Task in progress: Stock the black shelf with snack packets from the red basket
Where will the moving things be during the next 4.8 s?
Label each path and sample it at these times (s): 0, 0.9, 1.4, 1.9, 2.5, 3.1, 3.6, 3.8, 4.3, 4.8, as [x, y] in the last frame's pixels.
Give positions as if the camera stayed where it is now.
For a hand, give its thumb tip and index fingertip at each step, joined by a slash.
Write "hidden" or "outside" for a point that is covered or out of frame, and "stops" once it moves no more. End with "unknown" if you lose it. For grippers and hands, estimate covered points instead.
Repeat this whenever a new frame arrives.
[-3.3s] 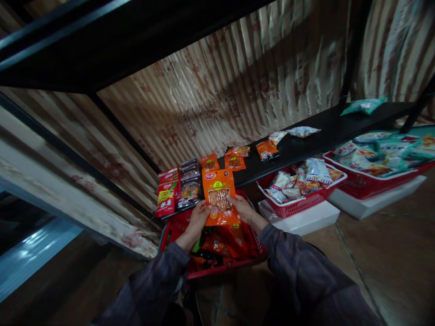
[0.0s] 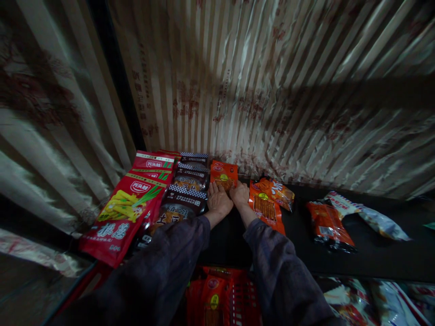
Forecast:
orange snack stick packet: [213, 306] [213, 306] [213, 306] [213, 306] [207, 322] [212, 318] [209, 314] [211, 314] [208, 314] [211, 308]
left hand: [228, 193]/[218, 185] [223, 190]/[221, 184] [223, 191]/[222, 185] [229, 253]/[234, 237] outside outside outside outside outside outside
right hand: [234, 186]/[234, 184] [232, 186]/[232, 184] [231, 186]/[231, 180] [237, 231]/[224, 217] outside outside outside outside outside outside

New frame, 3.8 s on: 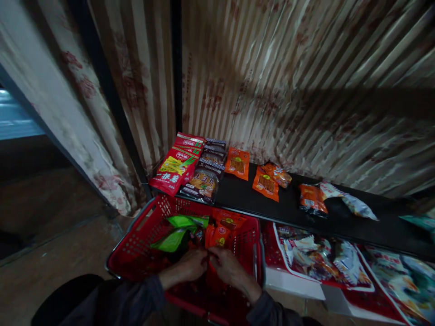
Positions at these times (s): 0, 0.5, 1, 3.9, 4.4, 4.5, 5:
orange snack stick packet: [217, 251] [215, 249] [216, 250] [228, 237] [229, 229] [228, 228] [224, 217]
left hand: [202, 264]/[207, 267] [207, 278]/[211, 277] [210, 257]/[215, 254] [216, 237]/[213, 222] [229, 222]/[229, 224] [230, 219]/[229, 221] [224, 207]/[223, 207]
right hand: [212, 261]/[201, 256] [223, 284]/[211, 276] [222, 256]/[214, 257] unknown

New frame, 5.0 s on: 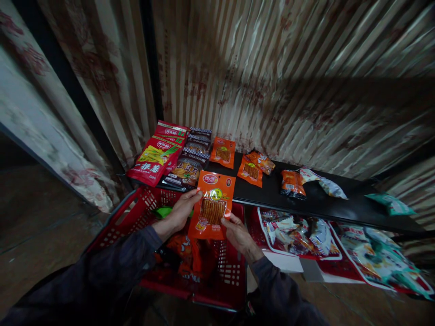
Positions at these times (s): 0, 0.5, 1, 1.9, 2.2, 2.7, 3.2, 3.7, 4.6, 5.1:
orange snack stick packet: [212, 206] [211, 204] [214, 211] [218, 216] [218, 217] [214, 204] [210, 198] [217, 195] [219, 195] [225, 199]
left hand: [206, 193]/[207, 194] [205, 191]/[204, 191] [207, 197]/[206, 197] [213, 208]/[213, 205] [213, 211]/[212, 209] [207, 197]/[207, 195] [202, 193]/[200, 191] [214, 218]/[216, 194] [217, 218]/[218, 198] [222, 230]/[223, 203]
right hand: [221, 220]/[219, 212] [221, 222]/[218, 214] [229, 213]/[226, 209] [238, 204]/[235, 202] [238, 203]/[235, 202] [231, 214]/[229, 211] [223, 224]/[222, 214] [226, 218]/[228, 211] [232, 213]/[235, 197] [222, 221]/[227, 200]

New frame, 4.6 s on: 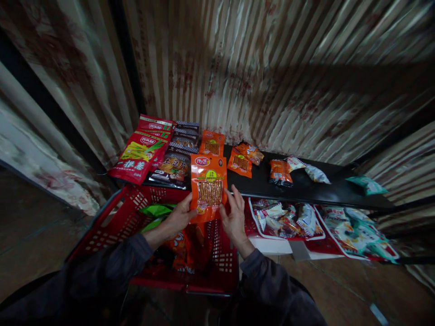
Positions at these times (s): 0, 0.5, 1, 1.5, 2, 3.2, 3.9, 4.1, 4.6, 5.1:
orange snack stick packet: [208, 188] [213, 192] [225, 190] [216, 201] [203, 213] [208, 219] [209, 211] [209, 209] [209, 207] [214, 202]
left hand: [206, 211]/[207, 192] [211, 222]/[212, 196] [211, 225]/[219, 202] [198, 191]/[197, 187] [194, 189]/[194, 190] [203, 210]/[202, 211] [201, 210]/[200, 212] [200, 208]/[200, 209] [201, 205]/[201, 204] [201, 210]/[200, 210]
right hand: [222, 205]/[224, 190] [211, 214]/[216, 192] [227, 204]/[221, 200] [225, 204]/[222, 206] [212, 215]/[210, 216] [226, 199]/[225, 197] [228, 199]/[229, 199] [224, 205]/[227, 201] [221, 209]/[221, 205] [226, 205]/[227, 202]

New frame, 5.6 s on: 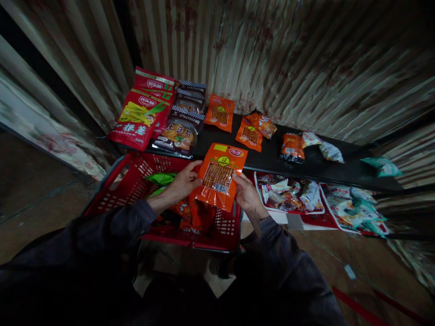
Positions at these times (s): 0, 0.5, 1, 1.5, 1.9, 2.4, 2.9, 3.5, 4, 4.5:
orange snack stick packet: [220, 176] [218, 168] [215, 164] [215, 164] [214, 165] [199, 168] [200, 172] [209, 167] [235, 109] [223, 105]
left hand: [205, 181]/[203, 164] [200, 175]/[202, 161] [199, 172]/[199, 158] [198, 173]/[202, 163] [215, 180]/[215, 163] [198, 164]/[205, 166] [195, 161]/[206, 165] [209, 177]/[206, 173] [217, 132]/[216, 113] [217, 124]/[220, 112]
right hand: [232, 175]/[232, 171] [224, 188]/[226, 168] [224, 189]/[227, 163] [223, 187]/[226, 163] [214, 193]/[213, 172] [208, 197]/[203, 185] [217, 185]/[213, 184] [222, 181]/[218, 178] [241, 130]/[239, 134] [231, 118]/[228, 119]

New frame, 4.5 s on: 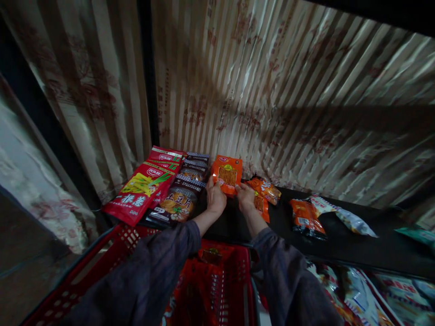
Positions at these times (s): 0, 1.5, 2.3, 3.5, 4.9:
orange snack stick packet: [226, 175] [221, 182] stops
orange snack stick packet: [258, 204] [258, 204] [258, 204] [263, 200] [198, 277]
left hand: [221, 192]/[224, 180] [217, 200]/[219, 193] [219, 199]/[218, 197] [249, 210]/[253, 209] [187, 227]/[188, 225]
right hand: [235, 184]/[232, 185] [226, 192]/[227, 188] [223, 193]/[222, 187] [264, 204]/[267, 199] [222, 300]/[221, 261]

